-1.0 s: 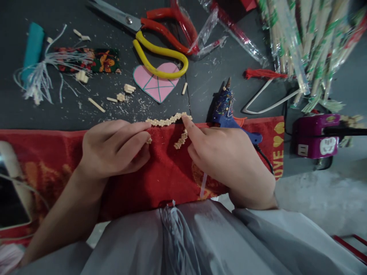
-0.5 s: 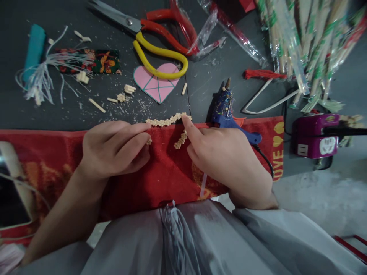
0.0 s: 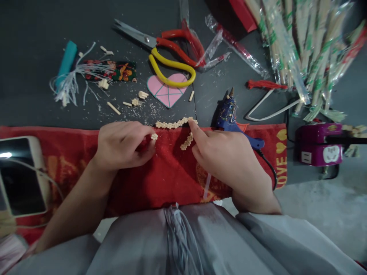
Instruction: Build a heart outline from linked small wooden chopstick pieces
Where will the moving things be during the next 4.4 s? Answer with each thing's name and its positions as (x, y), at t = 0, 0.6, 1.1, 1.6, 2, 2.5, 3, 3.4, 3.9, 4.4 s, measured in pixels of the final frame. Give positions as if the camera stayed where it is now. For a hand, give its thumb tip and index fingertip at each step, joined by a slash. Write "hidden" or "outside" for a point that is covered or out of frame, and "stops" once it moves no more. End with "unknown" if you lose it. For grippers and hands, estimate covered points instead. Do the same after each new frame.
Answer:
small wooden chopstick piece cluster: (154, 137) (130, 108) (127, 111) (121, 116) (115, 122) (115, 122) (115, 122) hidden hidden hidden
small wooden chopstick piece cluster: (143, 95) (143, 95) (143, 96) (154, 106) (167, 126) (165, 134) (164, 133) (150, 120) (153, 122) (154, 122)
left hand: (152, 138)/(154, 136) (132, 111)/(127, 110) (141, 104)/(142, 94) (150, 111)/(148, 106) (163, 135)/(161, 129) (165, 143)/(160, 141) (160, 138)/(164, 133) (147, 121)/(146, 120) (152, 122)/(151, 119) (152, 122)/(152, 119)
right hand: (200, 141)/(190, 119) (199, 139)/(190, 120) (195, 137)/(187, 124) (191, 134)/(182, 123) (173, 137)/(163, 118) (169, 144)/(160, 131) (172, 136)/(166, 133) (170, 142)/(178, 147) (169, 124)/(169, 125) (168, 125)/(169, 125)

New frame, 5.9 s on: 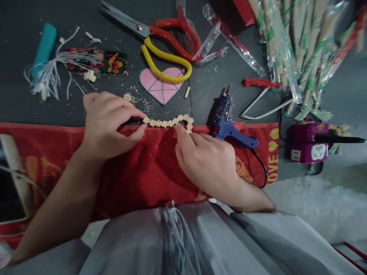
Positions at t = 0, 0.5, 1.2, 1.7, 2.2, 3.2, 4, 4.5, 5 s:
right hand: (183, 139)/(178, 128) (184, 141)/(175, 125) (187, 139)/(180, 120) (186, 139)/(179, 121) (189, 138)/(184, 119) (193, 135)/(186, 117) (192, 137)/(186, 117) (191, 136)/(186, 117) (190, 139)/(184, 119)

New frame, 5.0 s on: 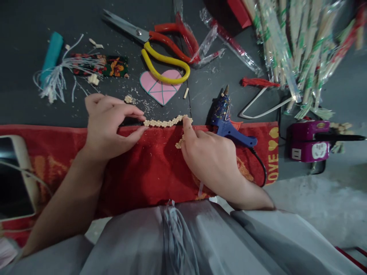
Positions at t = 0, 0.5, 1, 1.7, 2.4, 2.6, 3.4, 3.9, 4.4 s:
right hand: (189, 139)/(183, 119) (182, 144)/(169, 126) (183, 145)/(168, 127) (183, 145)/(168, 127) (183, 145)/(168, 126) (183, 144)/(169, 126) (186, 141)/(181, 122) stops

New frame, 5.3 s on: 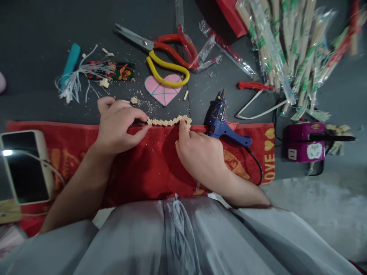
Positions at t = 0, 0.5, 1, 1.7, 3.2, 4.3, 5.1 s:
right hand: (185, 139)/(181, 120) (185, 139)/(181, 120) (185, 138)/(180, 121) (185, 140)/(178, 122) (163, 163)/(162, 164) stops

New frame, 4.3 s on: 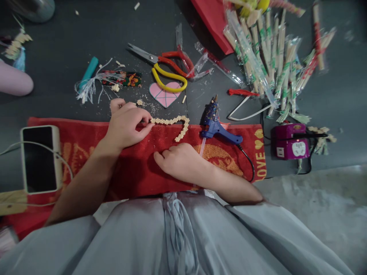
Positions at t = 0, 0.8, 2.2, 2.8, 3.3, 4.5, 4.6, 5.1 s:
right hand: (164, 157)/(162, 160) (164, 157)/(162, 160) (164, 157)/(163, 160) (165, 156)/(168, 163) (169, 142)/(166, 140) (174, 142)/(167, 133) (176, 141)/(166, 135) (175, 140)/(168, 130)

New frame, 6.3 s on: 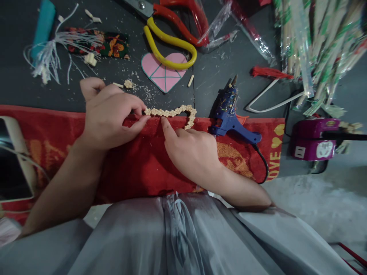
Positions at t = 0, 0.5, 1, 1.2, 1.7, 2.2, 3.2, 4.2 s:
right hand: (175, 135)/(164, 119) (174, 135)/(163, 120) (175, 134)/(163, 119) (175, 134)/(163, 119) (179, 134)/(171, 120) (182, 133)/(176, 119) (185, 130)/(180, 122) (188, 127)/(186, 124)

